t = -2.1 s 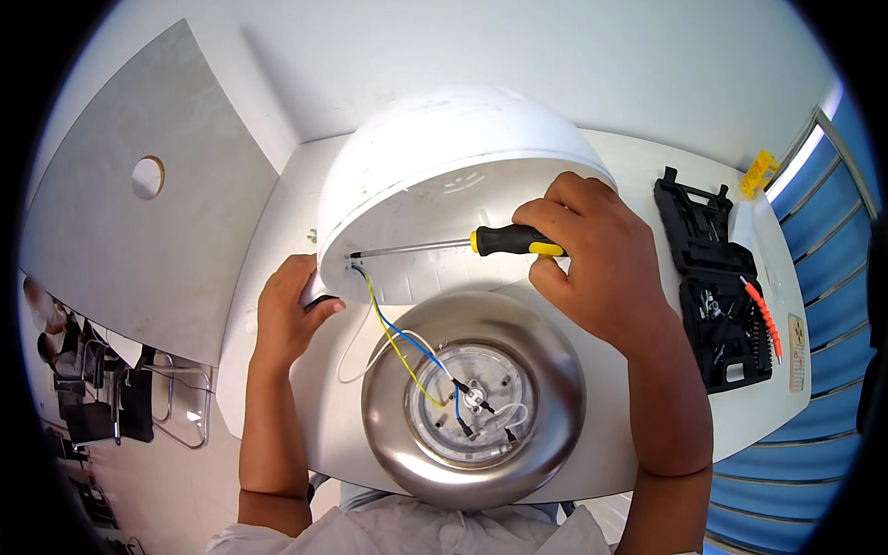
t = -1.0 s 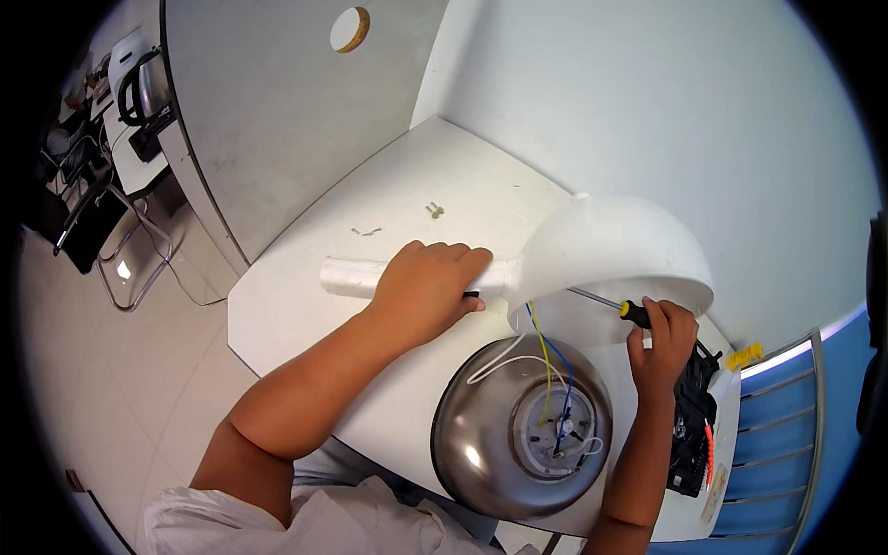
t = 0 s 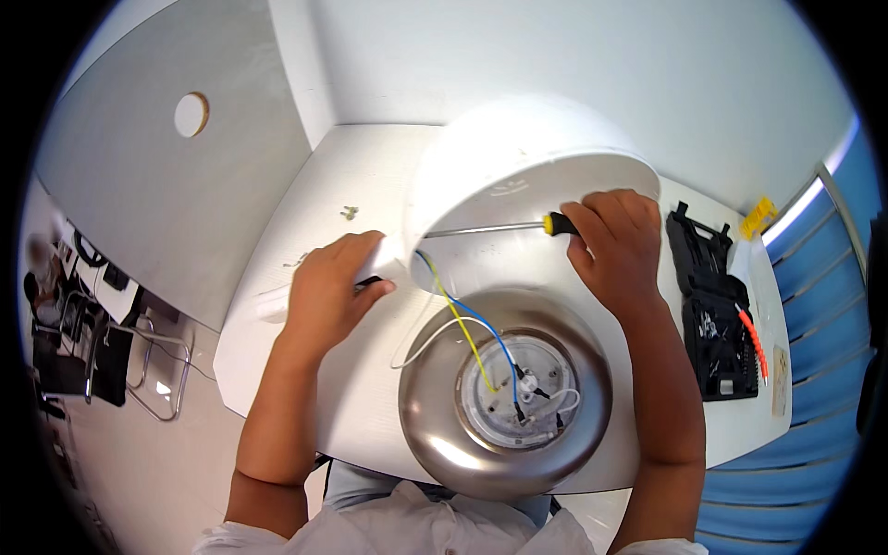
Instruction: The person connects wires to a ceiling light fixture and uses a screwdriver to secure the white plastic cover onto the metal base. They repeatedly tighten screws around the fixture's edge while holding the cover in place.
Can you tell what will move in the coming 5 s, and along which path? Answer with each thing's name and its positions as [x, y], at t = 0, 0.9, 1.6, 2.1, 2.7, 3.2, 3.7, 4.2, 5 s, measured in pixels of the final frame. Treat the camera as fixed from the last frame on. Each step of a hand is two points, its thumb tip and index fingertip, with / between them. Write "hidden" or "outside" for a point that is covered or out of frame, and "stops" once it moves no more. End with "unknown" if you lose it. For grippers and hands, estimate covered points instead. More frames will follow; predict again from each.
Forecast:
white plastic dome cover with handle: [524, 187] [538, 190] [539, 190] [530, 193] [521, 188] [514, 185] [507, 186] [518, 197] [532, 213]
black and yellow screwdriver: [547, 223] [560, 227] [566, 226] [555, 231] [547, 246] [548, 243] [545, 251] [558, 251] [574, 252]
left hand: [386, 289]/[380, 240] [407, 287]/[398, 242] [418, 289]/[405, 245] [392, 286]/[386, 244] [391, 281]/[379, 250] [382, 281]/[373, 242] [370, 279]/[365, 242] [377, 281]/[376, 241] [436, 301]/[416, 233]
right hand: [581, 234]/[569, 216] [583, 233]/[575, 215] [583, 240]/[583, 214] [577, 248]/[579, 225] [575, 258]/[569, 237] [576, 241]/[575, 215] [566, 247]/[567, 218] [560, 250]/[562, 217] [588, 276]/[584, 232]

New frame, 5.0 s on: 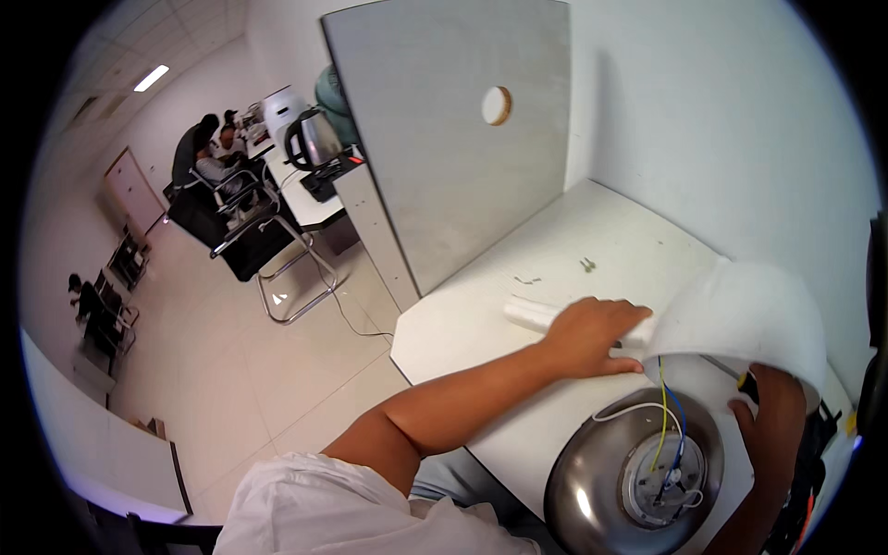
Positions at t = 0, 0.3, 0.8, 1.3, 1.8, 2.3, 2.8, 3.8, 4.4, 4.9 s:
white plastic dome cover with handle: [733, 336] [730, 333] [734, 322] [728, 311] [730, 312] [728, 307] [722, 299] [715, 300] [720, 305] [714, 311]
black and yellow screwdriver: [742, 380] [747, 373] [733, 361] [735, 365] [733, 366] [730, 359] [728, 354] [716, 362] [697, 403] [683, 502]
left hand: [633, 372]/[645, 310] [633, 370]/[644, 313] [614, 356]/[629, 301] [613, 349]/[620, 304] [609, 351]/[618, 306] [605, 348]/[615, 299] [605, 341]/[615, 293] [603, 338]/[610, 290] [614, 333]/[619, 284] [602, 335]/[606, 285]
right hand: [742, 405]/[757, 367] [754, 394]/[768, 358] [740, 383]/[756, 357] [747, 382]/[751, 375] [747, 377]/[752, 368] [744, 375]/[751, 361] [744, 370]/[749, 358] [727, 390]/[742, 378] [702, 485]/[726, 473] [691, 510]/[717, 489]

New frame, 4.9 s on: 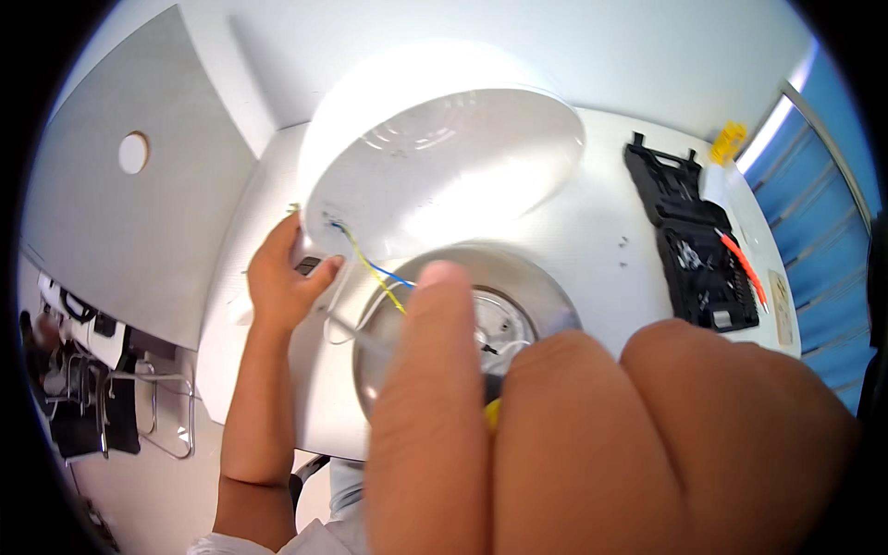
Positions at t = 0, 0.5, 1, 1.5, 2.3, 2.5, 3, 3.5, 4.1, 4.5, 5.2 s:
white plastic dome cover with handle: [437, 155] [442, 146] [444, 143] [442, 140] [445, 141] [444, 139] [440, 145] [441, 142] [444, 142] [426, 121] [439, 146]
black and yellow screwdriver: [486, 388] [480, 338] [462, 210] [459, 213] [463, 205] [458, 183] [454, 193] [450, 181] [454, 186] [453, 204] [452, 201]
right hand: [517, 385]/[521, 347] [559, 383]/[575, 326] [506, 234]/[523, 216] [496, 234]/[505, 214] [499, 224]/[507, 202] [499, 196]/[490, 159] [476, 204]/[492, 179] [485, 192]/[486, 173] [478, 200]/[488, 181] [478, 217]/[486, 200] [478, 211]/[483, 199]

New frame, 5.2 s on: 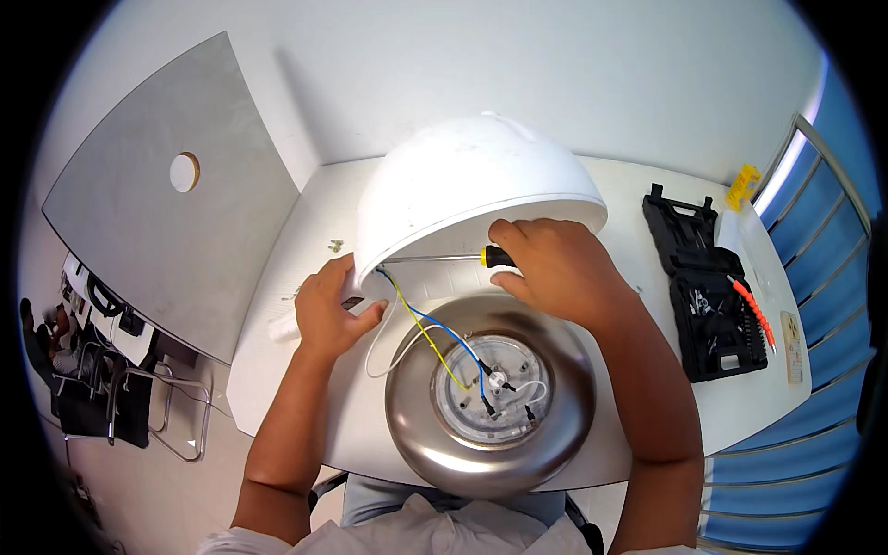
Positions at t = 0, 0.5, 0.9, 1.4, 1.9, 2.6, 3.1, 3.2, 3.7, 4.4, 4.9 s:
black and yellow screwdriver: [484, 257] [486, 236] [493, 252] [497, 271] [658, 304] [686, 383] [685, 378] [667, 384] [529, 368] [534, 354] [530, 237]
small metal screw: hidden hidden hidden hidden [634, 313] [634, 313] [624, 304] [579, 300] [395, 313] [400, 321] [415, 239]
left hand: [380, 306]/[358, 262] [385, 314]/[366, 268] [386, 314]/[368, 267] [386, 316]/[368, 267] [381, 303]/[361, 258] [380, 292]/[360, 254] [362, 284]/[345, 252] [349, 292]/[336, 261] [391, 335]/[385, 306] [396, 333]/[390, 317] [390, 307]/[359, 270]
right hand: [507, 266]/[512, 256] [513, 240]/[507, 227] [510, 263]/[514, 243] [511, 280]/[521, 265] [670, 332]/[683, 303] [689, 409]/[700, 380] [688, 406]/[698, 374] [674, 415]/[679, 378] [559, 399]/[540, 354] [570, 373]/[541, 338] [567, 256]/[561, 231]

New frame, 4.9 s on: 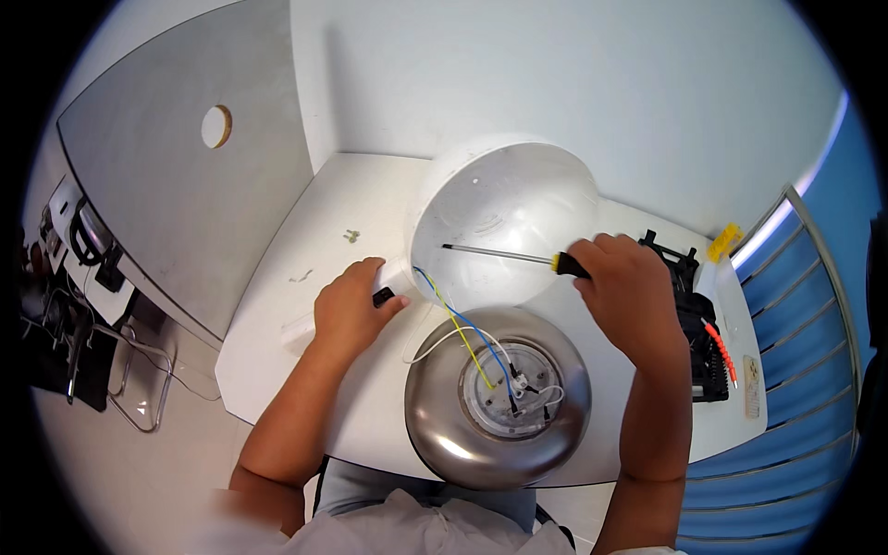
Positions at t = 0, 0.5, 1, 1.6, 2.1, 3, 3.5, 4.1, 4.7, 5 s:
black and yellow screwdriver: [555, 262] [529, 273] [522, 277] [521, 267] [523, 279] stops
small metal screw: [443, 246] [423, 264] [424, 272] [424, 273] [424, 274] hidden hidden hidden hidden hidden
left hand: [403, 306]/[376, 266] [388, 297]/[370, 261] [392, 298]/[376, 262] [393, 298]/[378, 262] [394, 296]/[381, 262] stops
right hand: [583, 283]/[582, 262] [565, 280]/[556, 276] [557, 282]/[551, 279] [556, 271]/[546, 271] [549, 286]/[552, 272] [539, 284]/[548, 272] [539, 282]/[548, 272] [536, 300]/[546, 274] [542, 287]/[548, 270] [544, 293]/[551, 267]

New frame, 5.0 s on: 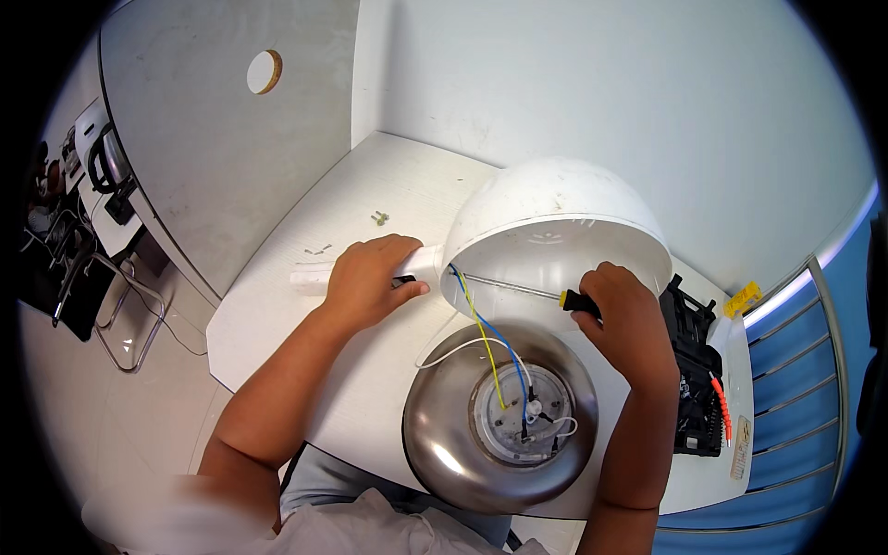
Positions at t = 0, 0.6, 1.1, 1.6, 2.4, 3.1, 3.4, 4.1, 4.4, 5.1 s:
right hand: [576, 318]/[590, 293] [575, 318]/[588, 303] [568, 320]/[581, 300] [575, 307]/[580, 287] [574, 312]/[585, 300] [575, 299]/[590, 290] [572, 326]/[589, 310] [574, 318]/[583, 314] [577, 316]/[589, 298] [592, 324]/[604, 297]

